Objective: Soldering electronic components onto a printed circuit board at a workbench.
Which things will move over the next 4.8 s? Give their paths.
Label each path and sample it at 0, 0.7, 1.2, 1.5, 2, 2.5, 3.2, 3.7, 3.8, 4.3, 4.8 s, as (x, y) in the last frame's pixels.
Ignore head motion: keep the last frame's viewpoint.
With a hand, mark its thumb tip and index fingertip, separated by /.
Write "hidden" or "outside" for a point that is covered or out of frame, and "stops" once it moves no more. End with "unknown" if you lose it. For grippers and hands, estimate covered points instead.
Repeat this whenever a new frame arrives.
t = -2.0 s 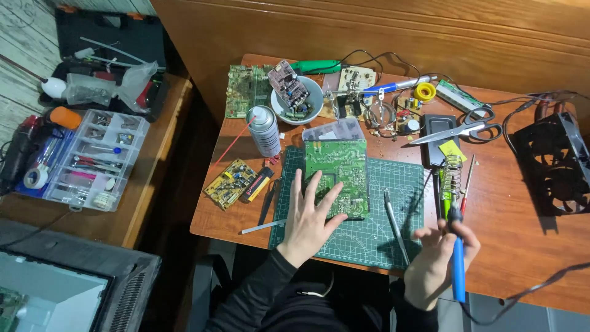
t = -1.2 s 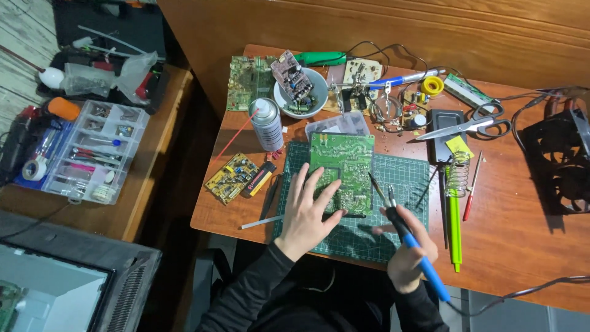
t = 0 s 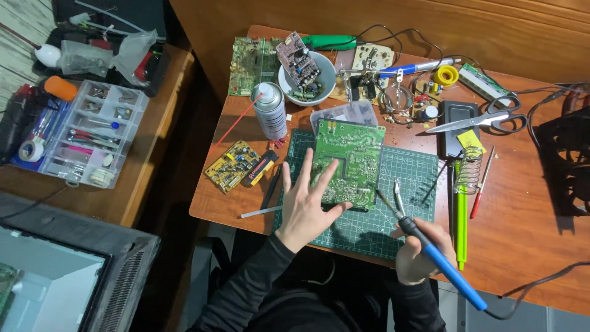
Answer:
blue-handled soldering iron: (427, 246) (424, 259) (421, 260) (423, 250) (418, 260) (421, 258) (407, 267) stops
left hand: (352, 204)/(336, 160) (355, 206)/(344, 167) (352, 209)/(341, 168) (344, 203)/(335, 165) (342, 209)/(336, 170) (339, 210)/(335, 170) (338, 210)/(338, 173) stops
right hand: (410, 242)/(417, 221) (414, 237)/(413, 237) (409, 237)/(408, 235) (407, 233)/(411, 219) (399, 237)/(407, 233) (410, 242)/(408, 241) (394, 240)/(401, 250) (392, 237)/(397, 249) (392, 236)/(397, 249) (393, 238)/(399, 250) (388, 236)/(394, 248)

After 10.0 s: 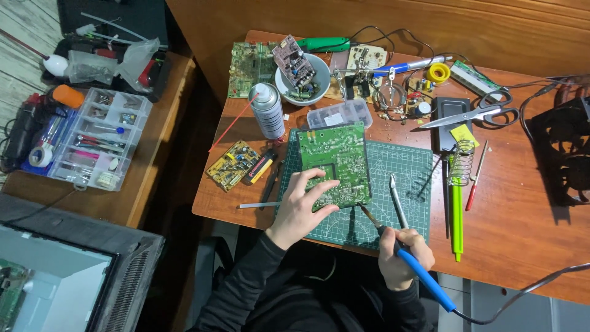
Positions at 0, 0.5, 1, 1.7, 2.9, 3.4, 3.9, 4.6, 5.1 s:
blue-handled soldering iron: (403, 254) (403, 254) (409, 250) (404, 247) (408, 246) (415, 249) (412, 246) (411, 248) (407, 248)
right hand: (390, 229)/(395, 239) (389, 230)/(394, 240) (399, 223)/(400, 237) (392, 222)/(394, 234) (396, 221)/(400, 233) (404, 222)/(407, 235) (401, 221)/(403, 233) (398, 222)/(402, 233) (394, 221)/(398, 234)

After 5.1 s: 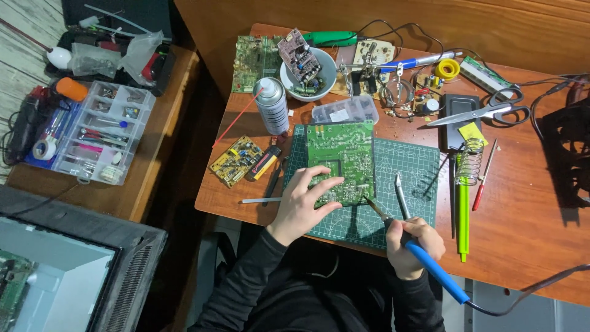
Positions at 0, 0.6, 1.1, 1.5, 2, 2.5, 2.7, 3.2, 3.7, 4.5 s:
right hand: (399, 219)/(403, 232) (398, 220)/(402, 231) (400, 219)/(403, 231) (400, 217)/(403, 231) (412, 222)/(414, 231) (400, 218)/(405, 228) (405, 219)/(408, 230) (410, 221)/(411, 233) (412, 219)/(413, 231) (402, 215)/(407, 226)

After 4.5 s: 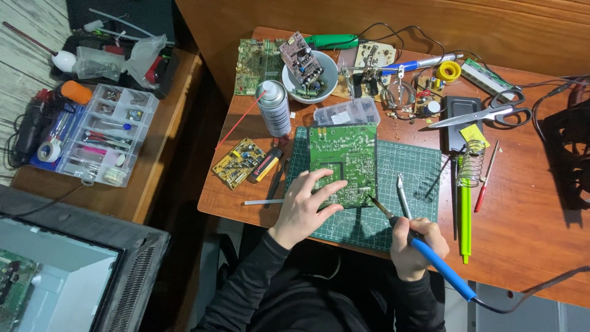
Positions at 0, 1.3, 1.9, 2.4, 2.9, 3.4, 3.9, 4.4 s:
right hand: (405, 218)/(409, 229) (411, 220)/(414, 235) (412, 219)/(414, 232) (413, 223)/(415, 237) (410, 228)/(413, 244) (412, 226)/(413, 241) (409, 224)/(410, 236) (404, 229)/(412, 227)

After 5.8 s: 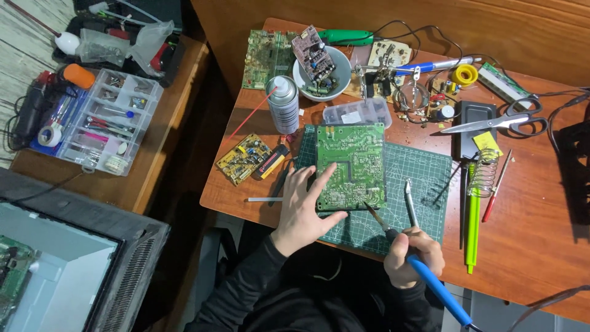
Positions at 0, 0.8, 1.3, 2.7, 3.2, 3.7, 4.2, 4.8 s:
left hand: (346, 214)/(332, 166) (344, 210)/(340, 171) (345, 211)/(340, 174) (345, 212)/(341, 178) stops

